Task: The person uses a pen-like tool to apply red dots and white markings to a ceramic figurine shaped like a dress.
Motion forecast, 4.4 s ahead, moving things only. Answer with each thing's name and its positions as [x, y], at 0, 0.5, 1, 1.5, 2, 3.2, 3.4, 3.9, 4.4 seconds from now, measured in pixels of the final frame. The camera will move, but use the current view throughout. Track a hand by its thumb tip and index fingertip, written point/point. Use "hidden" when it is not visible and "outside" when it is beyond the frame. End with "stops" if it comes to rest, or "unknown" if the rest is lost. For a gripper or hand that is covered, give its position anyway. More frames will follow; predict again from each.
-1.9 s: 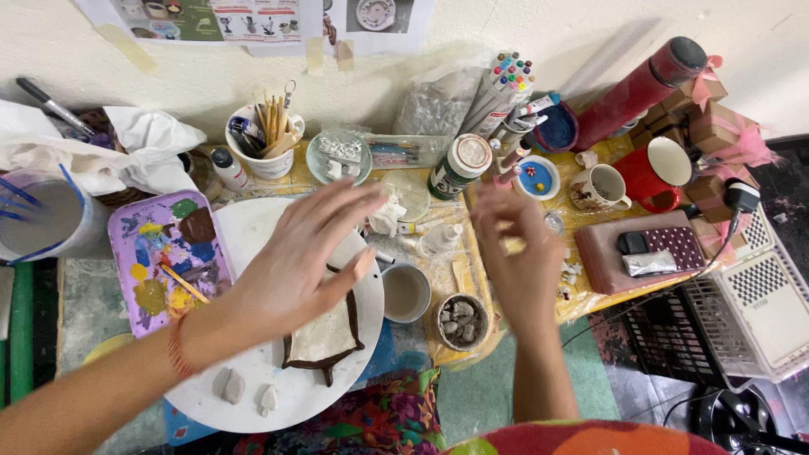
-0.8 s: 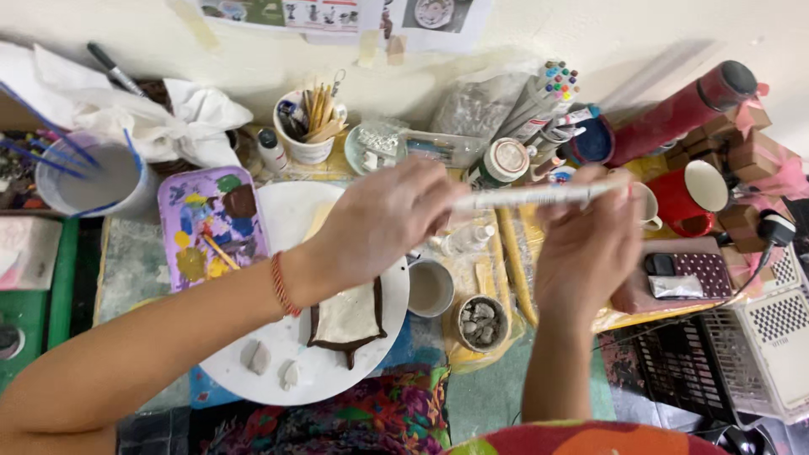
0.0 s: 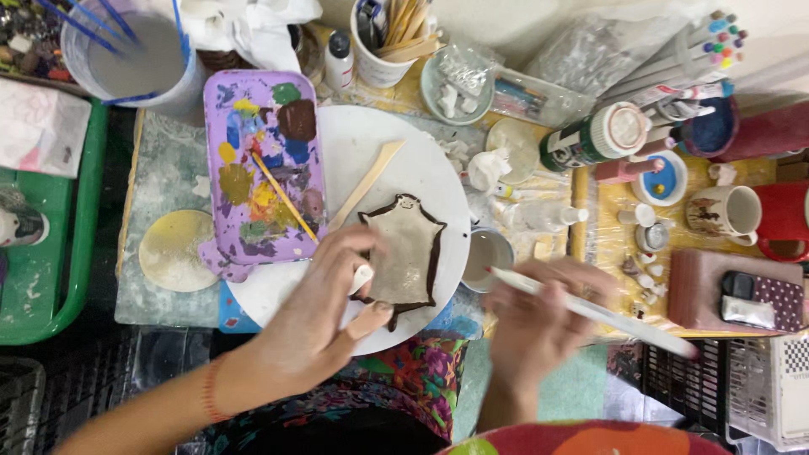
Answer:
white marker with red tips: [588, 311] [503, 273] [501, 267] [499, 267] [502, 263] [522, 307] [503, 311] [465, 359] [418, 290]
white marker cap with red numbered top: [670, 345] [560, 307] [560, 297] [556, 298] [560, 289] [599, 300] [579, 310] [486, 272] [407, 241]
white marker cap with red end: [362, 277] [357, 269] [355, 268] [355, 267] [355, 269] [378, 304] [377, 305] [392, 332] [467, 321]
left hand: [388, 304]/[372, 279] [382, 293]/[361, 232] [376, 295]/[363, 230] [377, 293]/[362, 259] [377, 293]/[362, 260] [371, 320]/[374, 308] [370, 324]/[378, 303] [389, 308]/[388, 321] [384, 255]/[426, 239]
right hand: [555, 285]/[565, 274] [461, 235]/[467, 242] [453, 231]/[464, 241] [453, 229]/[459, 240] [453, 224]/[457, 242] [483, 302]/[489, 294] [451, 307]/[465, 293] [409, 345]/[421, 323] [437, 320]/[431, 340]

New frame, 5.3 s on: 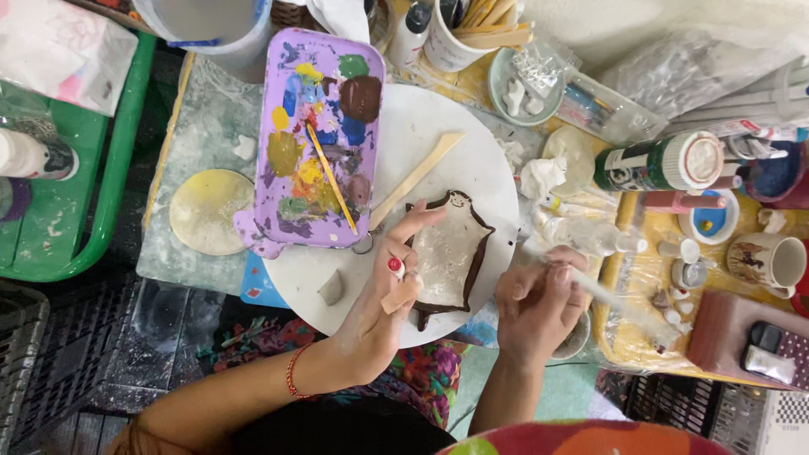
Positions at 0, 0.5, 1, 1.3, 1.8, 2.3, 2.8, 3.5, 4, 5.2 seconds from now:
white marker with red tips: [599, 293] [550, 292] [546, 289] stops
white marker cap with red end: [660, 331] [610, 337] [604, 335] [598, 334] [601, 337] stops
right hand: [570, 264]/[550, 256] [523, 251]/[529, 260] [515, 245]/[521, 257] stops

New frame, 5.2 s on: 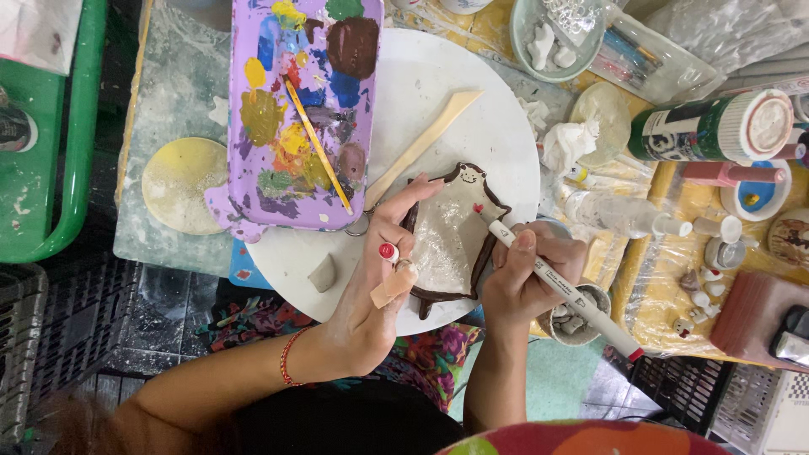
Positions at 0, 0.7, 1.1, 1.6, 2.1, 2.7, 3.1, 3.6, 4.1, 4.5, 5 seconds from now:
white marker with red tips: [561, 286] [556, 283] [556, 283] [558, 287] [597, 314] [495, 291] [514, 295] [510, 293] [583, 309] [588, 305] [517, 305]
white marker cap with red end: [624, 345] [617, 343] [614, 343] [618, 349] [641, 387] [461, 350] [474, 353] [475, 355] [595, 382] [591, 382] [485, 365]
right hand: [531, 228]/[536, 244] [525, 227]/[533, 243] [524, 226]/[532, 242] [527, 232]/[533, 245] [590, 271]/[589, 271] [453, 271]/[485, 264] [470, 274]/[501, 263] [467, 274]/[499, 261] [557, 293]/[582, 296] [546, 289]/[586, 296] [490, 260]/[503, 272]

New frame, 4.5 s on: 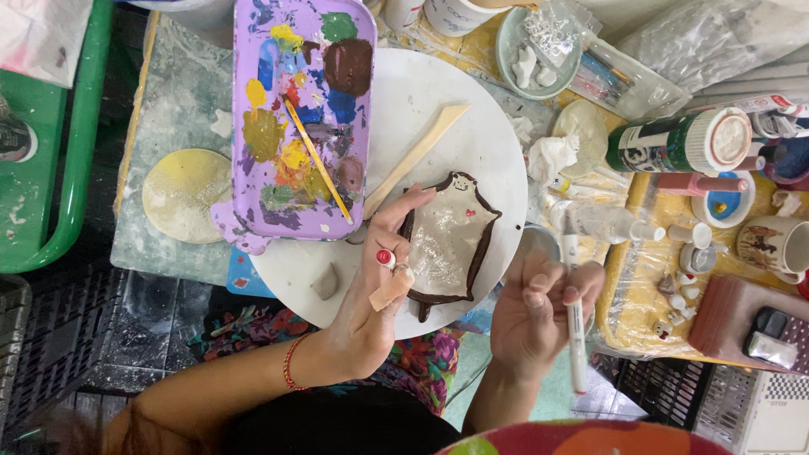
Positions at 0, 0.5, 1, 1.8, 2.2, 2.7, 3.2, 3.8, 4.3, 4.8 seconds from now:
white marker with red tips: [574, 303] [508, 305] [559, 342] [568, 287] [567, 294] [553, 301] [549, 300] [537, 303] [535, 308] [518, 308]
white marker cap with red numbered top: [384, 258] [384, 258] [382, 256] [377, 258] [371, 252] stops
white marker cap with red end: [579, 375] [480, 363] [604, 397] [587, 354] [638, 333] [620, 341] [617, 343] [568, 368] [603, 362] [580, 359]
left hand: [407, 270]/[404, 261] [405, 269]/[403, 261] [402, 266]/[402, 260] [392, 269]/[401, 258] [390, 266]/[397, 253] stops
right hand: [534, 289]/[572, 296] [482, 264]/[495, 274] [559, 331]/[549, 305] [610, 295]/[567, 254] [542, 253]/[530, 265] [545, 271]/[528, 274] [541, 271]/[525, 274] [526, 280]/[532, 266] [497, 266]/[505, 270] [472, 259]/[483, 263]

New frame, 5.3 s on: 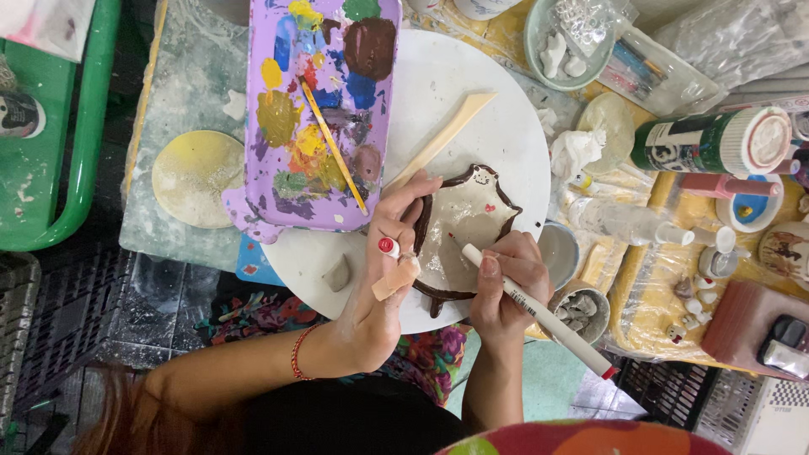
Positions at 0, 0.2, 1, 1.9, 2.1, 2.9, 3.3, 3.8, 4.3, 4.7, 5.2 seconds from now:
white marker with red tips: [533, 306] [532, 306] [560, 318] [556, 318] [564, 323] [523, 323] [533, 325] [547, 331] [531, 341] [520, 338] [523, 338]
white marker cap with red end: [598, 363] [595, 363] [625, 378] [617, 378] [631, 381] [584, 381] [597, 386] [606, 395] [588, 401] stops
right hand: [488, 250]/[499, 259] [488, 252]/[499, 259] [529, 270]/[535, 276] [528, 263]/[528, 273] [531, 276]/[538, 284] [485, 270]/[494, 271] [499, 275]/[496, 284] [520, 281]/[526, 289] [505, 290]/[506, 296] [485, 287]/[489, 286] [489, 287]/[491, 294]

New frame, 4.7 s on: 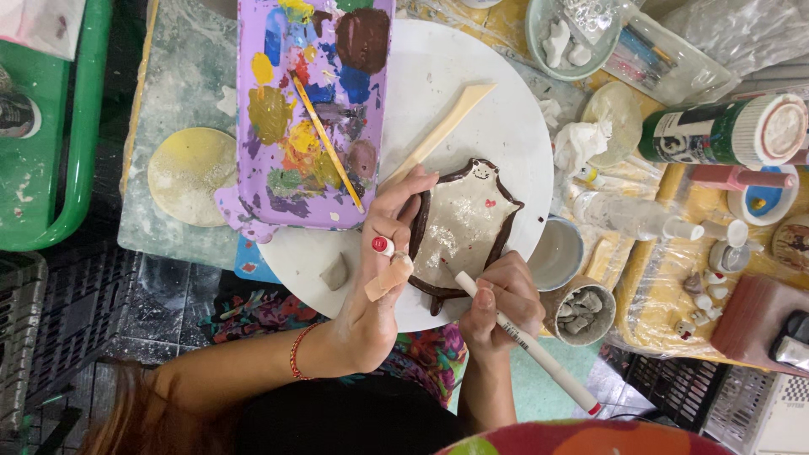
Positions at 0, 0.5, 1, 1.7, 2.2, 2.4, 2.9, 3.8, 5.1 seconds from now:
white marker with red tips: [522, 337] [525, 337] [545, 342] [549, 354] [535, 354] [536, 352] [541, 352] [544, 342] [567, 334]
white marker cap with red numbered top: [382, 245] [382, 244] [382, 243] [382, 245] [382, 244] [381, 244] [384, 243] [384, 244] [395, 254]
white marker cap with red end: [584, 398] [588, 398] [610, 407] [614, 406] [603, 407] [605, 406] [610, 401] [618, 385] [640, 376]
right hand: [487, 286]/[491, 284] [491, 284]/[493, 292] [518, 292]/[525, 297] [515, 303]/[523, 316] [500, 307]/[508, 305] [502, 307]/[500, 312] [505, 307]/[514, 303] [503, 298]/[493, 302] [536, 303]/[536, 303]

